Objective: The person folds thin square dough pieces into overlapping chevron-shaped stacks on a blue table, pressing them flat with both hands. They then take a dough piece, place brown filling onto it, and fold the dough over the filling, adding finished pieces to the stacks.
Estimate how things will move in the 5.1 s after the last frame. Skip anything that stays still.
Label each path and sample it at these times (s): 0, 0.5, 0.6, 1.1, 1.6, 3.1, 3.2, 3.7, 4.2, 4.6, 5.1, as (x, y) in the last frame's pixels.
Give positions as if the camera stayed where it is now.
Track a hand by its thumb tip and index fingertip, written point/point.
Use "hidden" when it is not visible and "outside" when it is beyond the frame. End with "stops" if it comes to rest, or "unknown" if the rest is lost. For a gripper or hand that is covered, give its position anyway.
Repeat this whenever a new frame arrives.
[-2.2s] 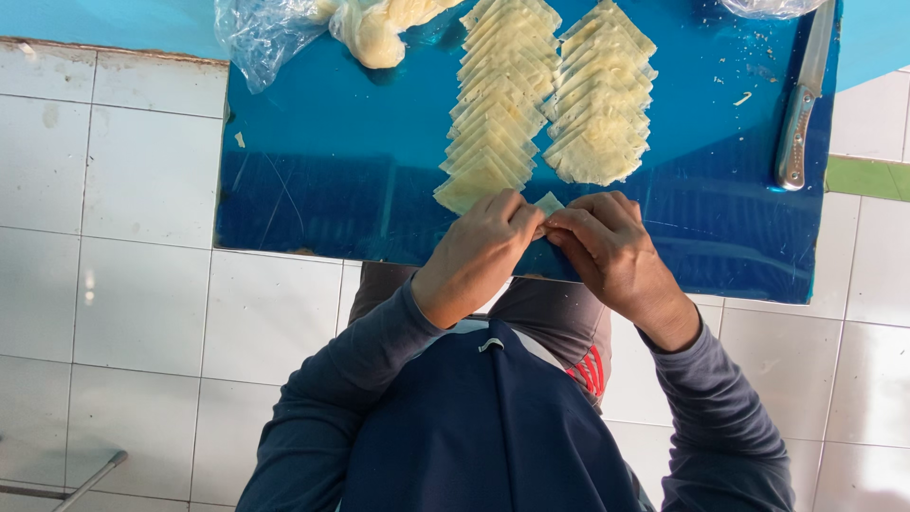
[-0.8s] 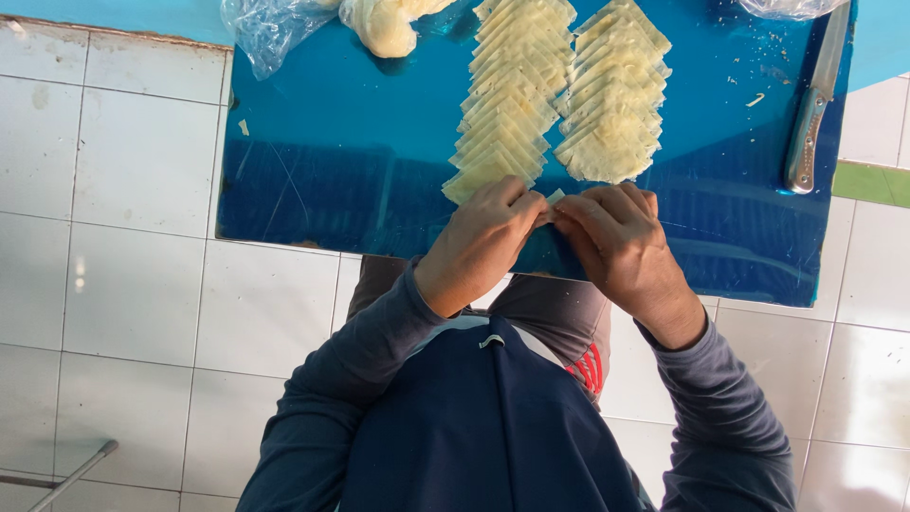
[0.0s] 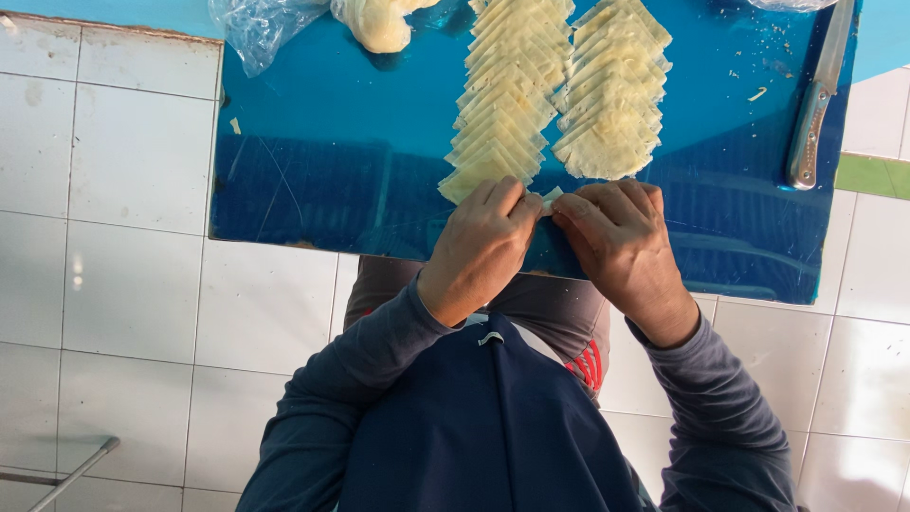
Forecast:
thin dough wrapper roll: (549, 203) (543, 188) (544, 185) (552, 192) (553, 316) hidden hidden hidden hidden hidden hidden
square dough wrapper: hidden hidden hidden hidden hidden (489, 163) (497, 171) (607, 147) (549, 216) stops
left hand: (534, 215)/(533, 203) (521, 207)/(531, 164) (524, 204)/(535, 161) (537, 202)/(544, 179) (495, 279)/(496, 233) (452, 188)/(450, 158) (461, 190)/(457, 162) (483, 206)/(478, 179) (519, 228)/(521, 192) (513, 217)/(511, 203) (515, 217)/(511, 205)
right hand: (557, 220)/(559, 200) (540, 221)/(557, 166) (539, 215)/(556, 157) (560, 206)/(562, 180) (560, 320)/(567, 300) (489, 183)/(496, 175) (513, 168)/(516, 163) (643, 143)/(639, 145) (556, 240)/(557, 224) outside outside

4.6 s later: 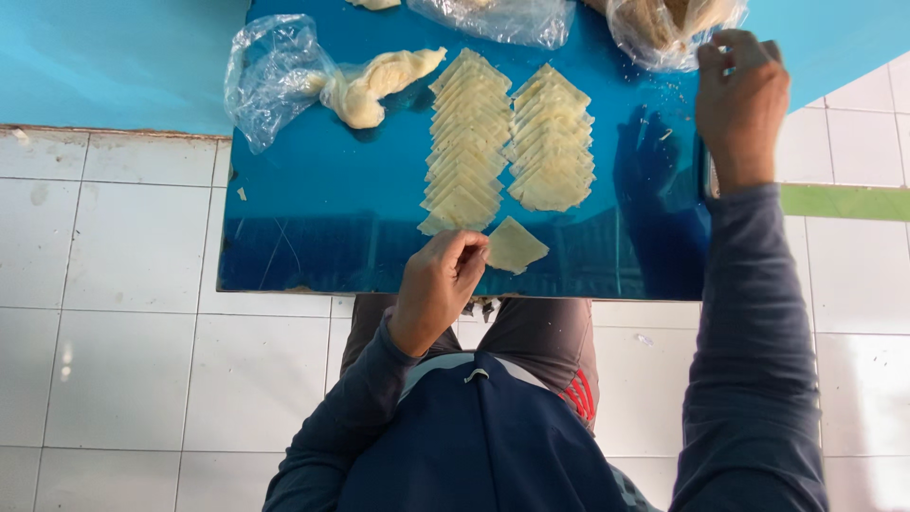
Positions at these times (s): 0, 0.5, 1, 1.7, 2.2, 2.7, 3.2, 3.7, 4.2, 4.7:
small clear plastic spoon: hidden (702, 22) (706, 31) (546, 244) (537, 250) (542, 239) (737, 33) hidden hidden hidden
right hand: (712, 52)/(714, 36) (722, 35)/(714, 20) (745, 28)/(734, 18) (588, 249)/(584, 239) (572, 257)/(567, 250) (585, 242)/(580, 234) (785, 56)/(778, 43) (608, 220)/(611, 201) (535, 267)/(541, 246) (538, 257)/(542, 247)

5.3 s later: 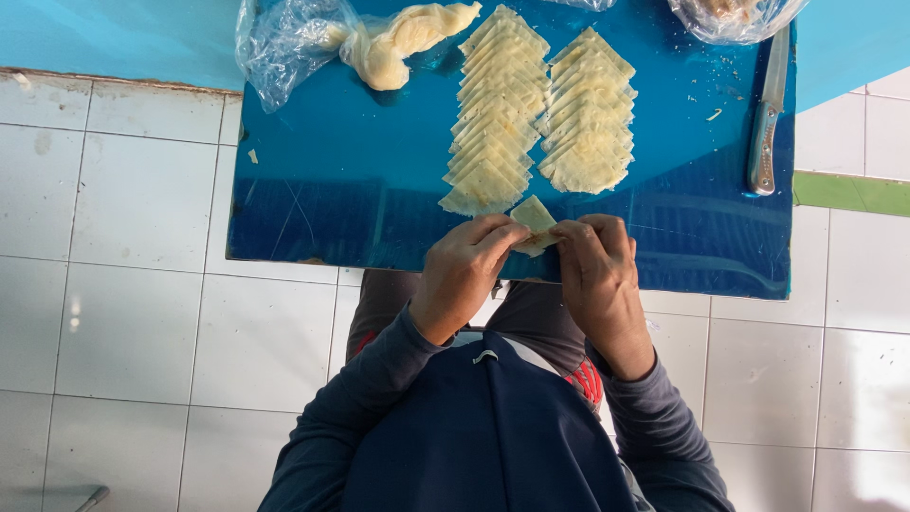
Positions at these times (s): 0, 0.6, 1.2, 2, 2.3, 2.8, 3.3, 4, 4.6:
left hand: (509, 247)/(521, 227) (520, 242)/(523, 221) (518, 249)/(525, 227) (512, 250)/(521, 226) (522, 261)/(523, 229) (519, 259)/(522, 232) (524, 264)/(519, 246) (525, 250)/(516, 241) (521, 259)/(524, 240)
right hand: (561, 243)/(557, 229) (550, 236)/(559, 216) (536, 250)/(534, 232) (536, 260)/(539, 232) (539, 245)/(538, 227) (537, 243)/(534, 231) (542, 251)/(542, 243) (541, 253)/(544, 237) (536, 267)/(532, 245)

